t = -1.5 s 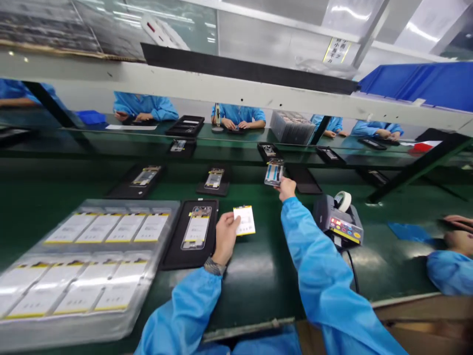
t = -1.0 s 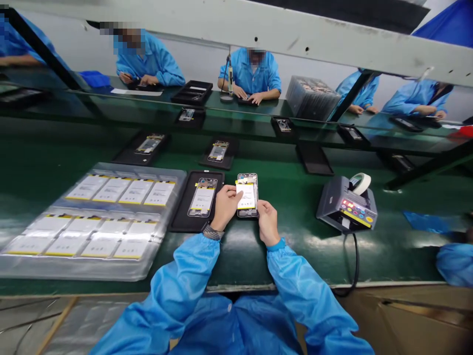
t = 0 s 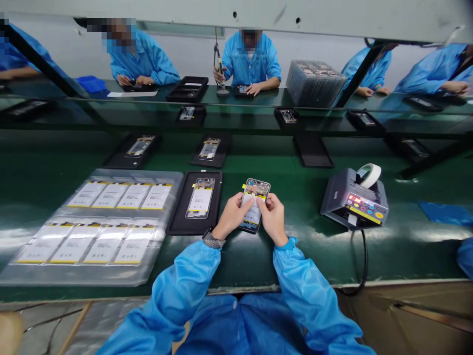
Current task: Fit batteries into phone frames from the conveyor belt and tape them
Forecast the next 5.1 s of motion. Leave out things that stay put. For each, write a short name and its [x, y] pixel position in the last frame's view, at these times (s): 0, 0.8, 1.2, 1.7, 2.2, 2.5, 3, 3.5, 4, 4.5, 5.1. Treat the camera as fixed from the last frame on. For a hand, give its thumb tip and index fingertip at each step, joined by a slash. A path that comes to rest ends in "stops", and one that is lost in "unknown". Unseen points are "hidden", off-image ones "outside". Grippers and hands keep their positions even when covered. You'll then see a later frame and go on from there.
white battery with yellow edges: [252, 208] [250, 212] [251, 214] [250, 215] [250, 213] [254, 213] [259, 214] [260, 212] stops
small strip of tape: hidden hidden hidden hidden [353, 219] [353, 220] [354, 220] [337, 226] [266, 224] [265, 223] [262, 222]
left hand: [255, 199]/[252, 201] [253, 199]/[251, 202] [253, 201]/[251, 203] [257, 200]/[253, 208] [255, 196]/[252, 204] [261, 204]/[258, 205] [263, 212]/[262, 206] [263, 208]/[261, 204] [262, 207]/[261, 201] stops
right hand: [258, 198]/[259, 198] [257, 200]/[258, 206] [257, 201]/[258, 200] [254, 199]/[257, 202] [356, 223]/[355, 231] [359, 218]/[355, 227] [354, 218]/[357, 227] [337, 227]/[338, 229] [266, 224]/[269, 229] [265, 224]/[268, 229] [256, 222]/[260, 220]

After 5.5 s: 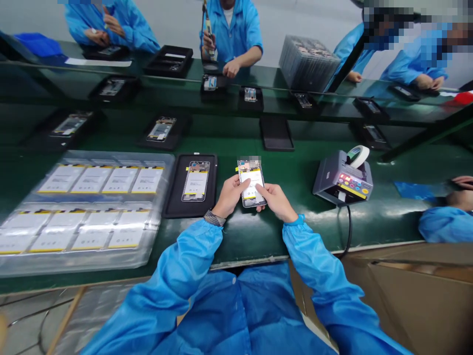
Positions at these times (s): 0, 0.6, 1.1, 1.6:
open phone frame: [252, 182] [251, 180] [263, 162] [263, 129]
white battery with yellow edges: [252, 184] [251, 181] [263, 163] [263, 130]
left hand: [253, 180]/[251, 176] [251, 177]/[248, 174] [248, 177]/[245, 179] [256, 188]/[254, 191]
right hand: [255, 185]/[254, 195] [253, 190]/[250, 190] [260, 171]/[264, 172] [264, 128]/[268, 133]

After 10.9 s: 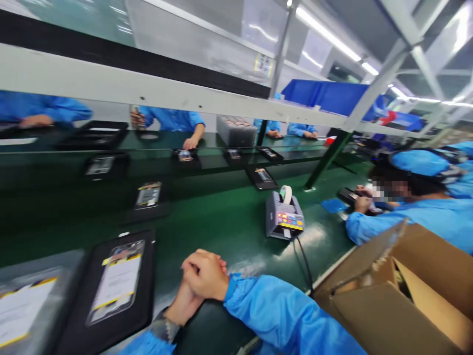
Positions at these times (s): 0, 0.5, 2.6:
left hand: [209, 262]/[218, 251] [200, 257]/[218, 257] unknown
right hand: [186, 268]/[181, 273] [187, 266]/[180, 273] [238, 198]/[237, 198]

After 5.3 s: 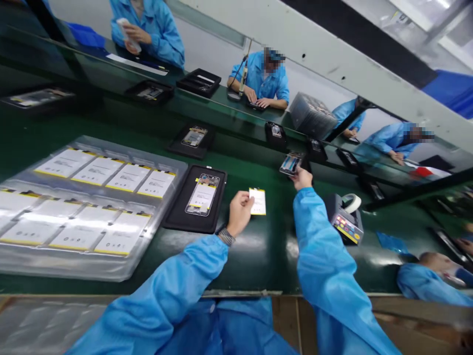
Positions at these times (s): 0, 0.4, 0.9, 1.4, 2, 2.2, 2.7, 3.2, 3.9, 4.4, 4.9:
open phone frame: [291, 164] [253, 195] [255, 198] [256, 198] [264, 208] [262, 209] [263, 211] [264, 211] stops
white battery with yellow edges: [257, 201] [249, 194] [250, 198] [249, 199] [259, 212] [255, 212] [256, 214] [256, 214] [257, 217] stops
left hand: [256, 198]/[252, 198] [248, 191]/[242, 190] [248, 196]/[243, 194] [249, 197]/[243, 186] [262, 203]/[258, 201] [260, 202]/[256, 201] [259, 203]/[256, 202] [260, 204]/[256, 203] [261, 205]/[258, 204] [262, 206]/[258, 207] [265, 205]/[260, 204]
right hand: [292, 167]/[292, 169] [261, 200]/[260, 201] [260, 204]/[258, 205] [261, 205]/[257, 205] [265, 204]/[265, 203] [264, 205]/[264, 206] [265, 205]/[263, 208] [265, 205]/[264, 208] stops

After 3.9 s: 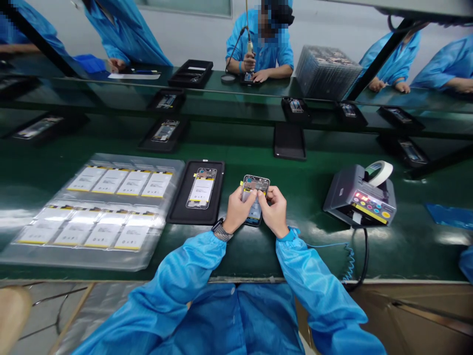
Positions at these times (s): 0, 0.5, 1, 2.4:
right hand: [259, 193]/[261, 194] [259, 193]/[262, 196] [261, 192]/[263, 193] [363, 220]/[363, 228]

